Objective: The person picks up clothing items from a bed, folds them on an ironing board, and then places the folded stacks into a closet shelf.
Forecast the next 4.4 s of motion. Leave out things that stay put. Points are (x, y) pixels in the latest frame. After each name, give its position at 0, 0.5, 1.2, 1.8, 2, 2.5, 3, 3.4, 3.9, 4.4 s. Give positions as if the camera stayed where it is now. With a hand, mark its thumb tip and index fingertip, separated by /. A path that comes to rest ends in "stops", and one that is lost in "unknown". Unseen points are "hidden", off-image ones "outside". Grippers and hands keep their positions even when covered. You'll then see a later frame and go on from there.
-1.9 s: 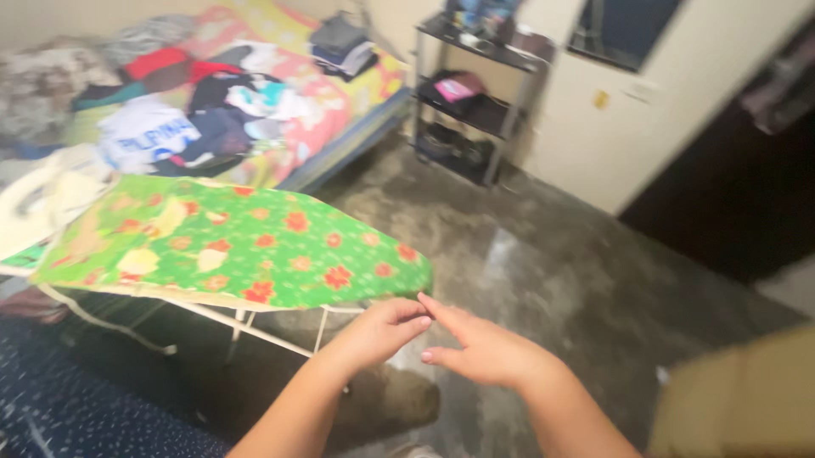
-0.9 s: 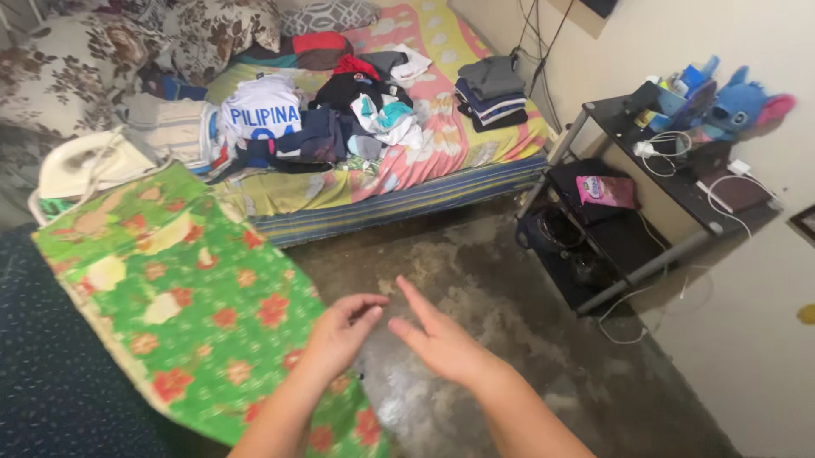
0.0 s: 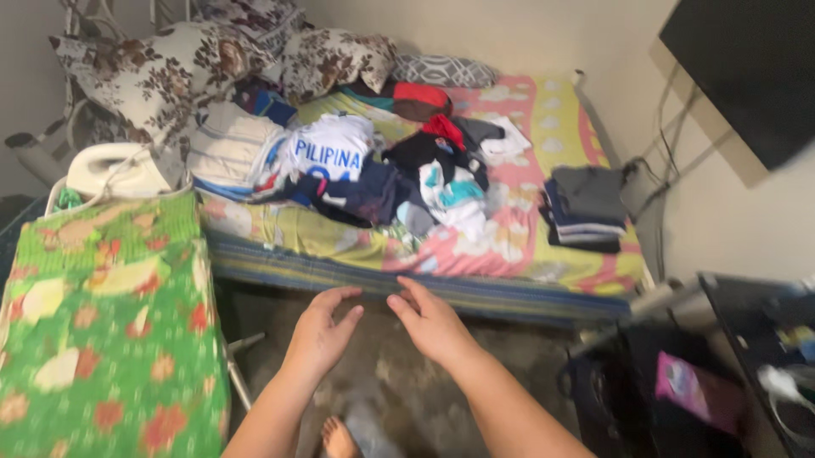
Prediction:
white PILIPINAS basketball jersey: (326, 153) (326, 153) (326, 153) (336, 130) (307, 107) (294, 229) (127, 419) outside (63, 432) outside
left hand: (357, 312)/(354, 291) (336, 193)/(335, 183) (324, 142)/(319, 134) (316, 137)/(312, 131) (297, 98)/(281, 83) (258, 158)/(242, 155) outside unknown
right hand: (393, 303)/(401, 280) (373, 199)/(380, 193) (367, 170)/(376, 170) (358, 117)/(360, 115) (319, 104)/(307, 102) (317, 180)/(276, 195) (204, 265)/(194, 268) outside (133, 275)/(103, 282) outside

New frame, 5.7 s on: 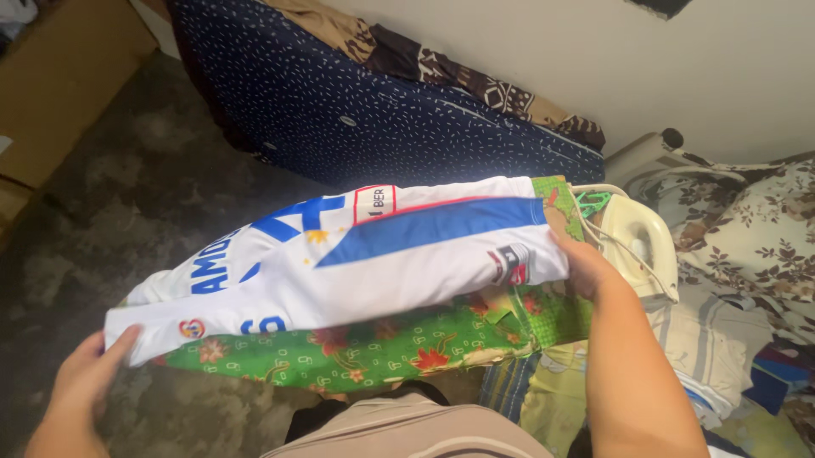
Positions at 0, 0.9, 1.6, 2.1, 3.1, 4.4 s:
white PILIPINAS basketball jersey: (363, 261) (358, 141) (357, 269) (369, 274) (374, 274) (370, 253)
left hand: (135, 333)/(129, 336) outside (115, 355)/(96, 359) (321, 302)/(308, 298) (266, 211)/(251, 235) (216, 298)/(222, 264)
right hand: (554, 232)/(537, 244) (651, 110)/(648, 116) (580, 244)/(585, 247) (519, 251)/(510, 230) (481, 169)/(509, 182) (550, 228)/(529, 201)

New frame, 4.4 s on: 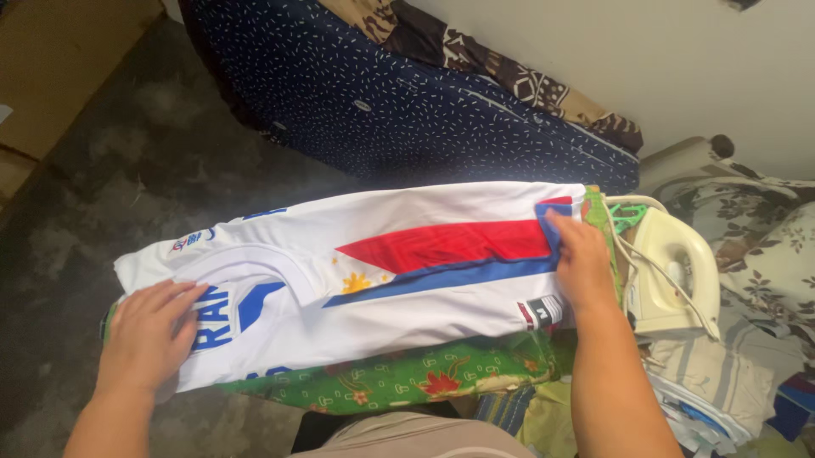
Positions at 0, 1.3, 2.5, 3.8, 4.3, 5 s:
white PILIPINAS basketball jersey: (363, 274) (358, 276) (363, 287) (353, 283) (371, 278) (384, 272)
left hand: (193, 317)/(201, 281) (290, 337)/(306, 319) (164, 276)/(160, 281) (325, 262)/(320, 221) (377, 284)/(360, 244) (307, 284)/(270, 295)
right hand: (566, 251)/(544, 220) (584, 270)/(577, 261) (313, 301)/(314, 247) (568, 254)/(578, 224) (592, 303)/(606, 310) (587, 267)/(610, 259)

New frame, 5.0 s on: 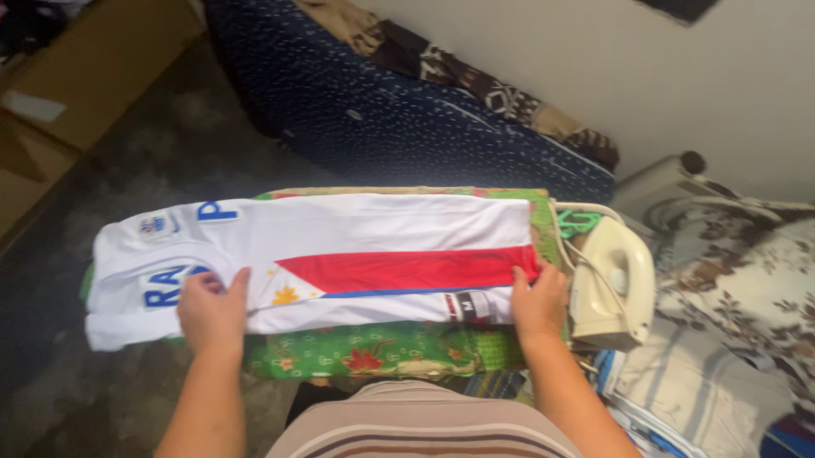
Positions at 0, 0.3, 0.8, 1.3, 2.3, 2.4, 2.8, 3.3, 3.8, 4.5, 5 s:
white PILIPINAS basketball jersey: (318, 265) (306, 270) (294, 273) (260, 270) (325, 257) (346, 263) (319, 269) (314, 280) (308, 287) (299, 276) (394, 232)
left hand: (246, 273)/(212, 282) (213, 274)/(189, 281) (374, 288)/(374, 255) (322, 226)/(354, 225) (415, 252)/(402, 224) (436, 246)/(442, 230) (365, 223)/(408, 235) (194, 224)/(248, 249) (214, 256)/(200, 236) (257, 272)/(262, 259) (373, 201)/(396, 202)
right hand: (516, 269)/(539, 262) (513, 270)/(527, 269) (484, 276)/(508, 272) (372, 270)/(367, 246) (429, 222)/(433, 205) (432, 229)/(438, 211) (356, 264)/(363, 243) (208, 291)/(215, 270) (253, 277)/(265, 240) (271, 297)/(271, 243) (385, 309)/(376, 302)

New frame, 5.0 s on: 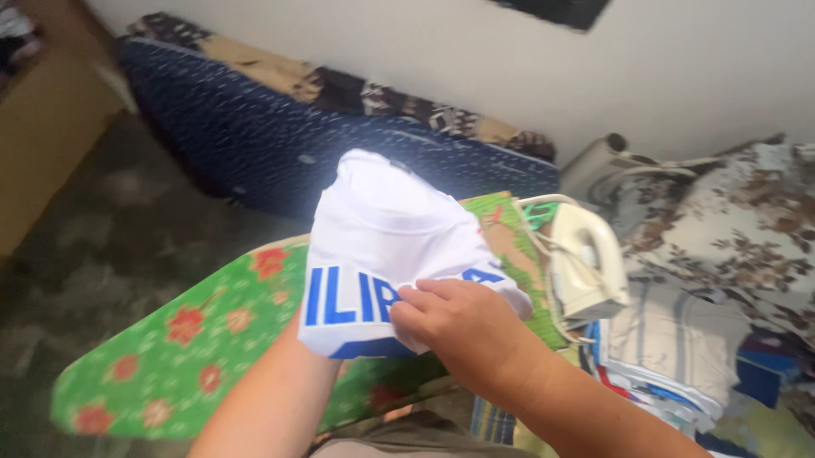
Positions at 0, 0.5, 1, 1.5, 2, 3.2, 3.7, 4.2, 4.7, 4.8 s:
white PILIPINAS basketball jersey: (395, 261) (464, 284) (464, 284) (479, 292) (497, 301) stops
cream striped polo shirt: (672, 333) (672, 333) (672, 333) (672, 333) (672, 333) (672, 333) (672, 333) (716, 365) outside outside
left hand: (371, 236)/(391, 233) (441, 232)/(438, 228) (437, 242)/(427, 233) (476, 259)/(466, 219) outside outside/(695, 452) (650, 442)/(649, 421) (661, 447)/(659, 433) outside/(767, 449) outside
right hand: (424, 332)/(415, 328) (502, 351)/(491, 337) (524, 357)/(508, 340) (521, 374)/(532, 326) outside (620, 404)/(614, 397) (616, 360)/(606, 357) (667, 389)/(665, 387) outside outside

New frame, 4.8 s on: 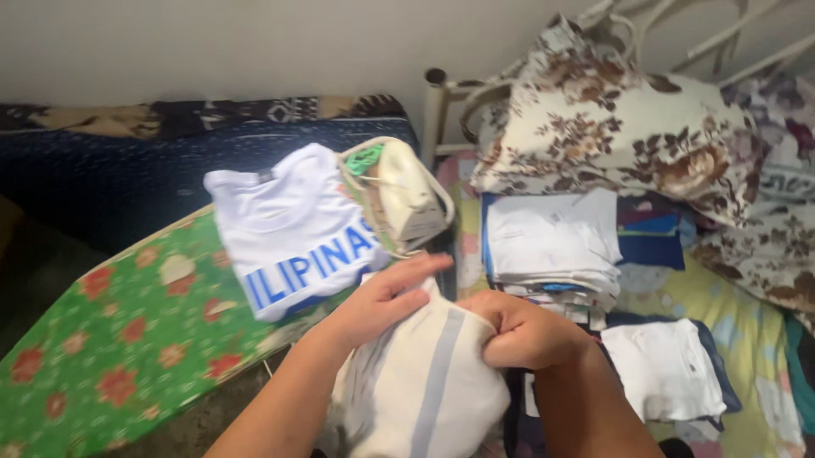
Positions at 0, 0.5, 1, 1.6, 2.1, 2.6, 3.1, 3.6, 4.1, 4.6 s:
cream striped polo shirt: (423, 375) (184, 289) (122, 321) (142, 339) (115, 323) (143, 340) (114, 330) (262, 210) (271, 223) (260, 220)
left hand: (423, 295)/(436, 259) (74, 311)/(38, 298) (99, 408)/(97, 386) (96, 369)/(85, 375) (58, 340)/(75, 327) (63, 382)/(96, 381) (104, 376)/(89, 335) (254, 257)/(217, 241) (272, 271)/(236, 258) (290, 301)/(287, 264)
right hand: (495, 357)/(451, 359) (227, 230)/(207, 243) (221, 360)/(199, 358) (183, 318)/(164, 307) (122, 400)/(105, 345) (175, 302)/(162, 322) (144, 321)/(157, 307) (302, 191)/(307, 195) (338, 223)/(349, 214) (305, 305)/(300, 263)

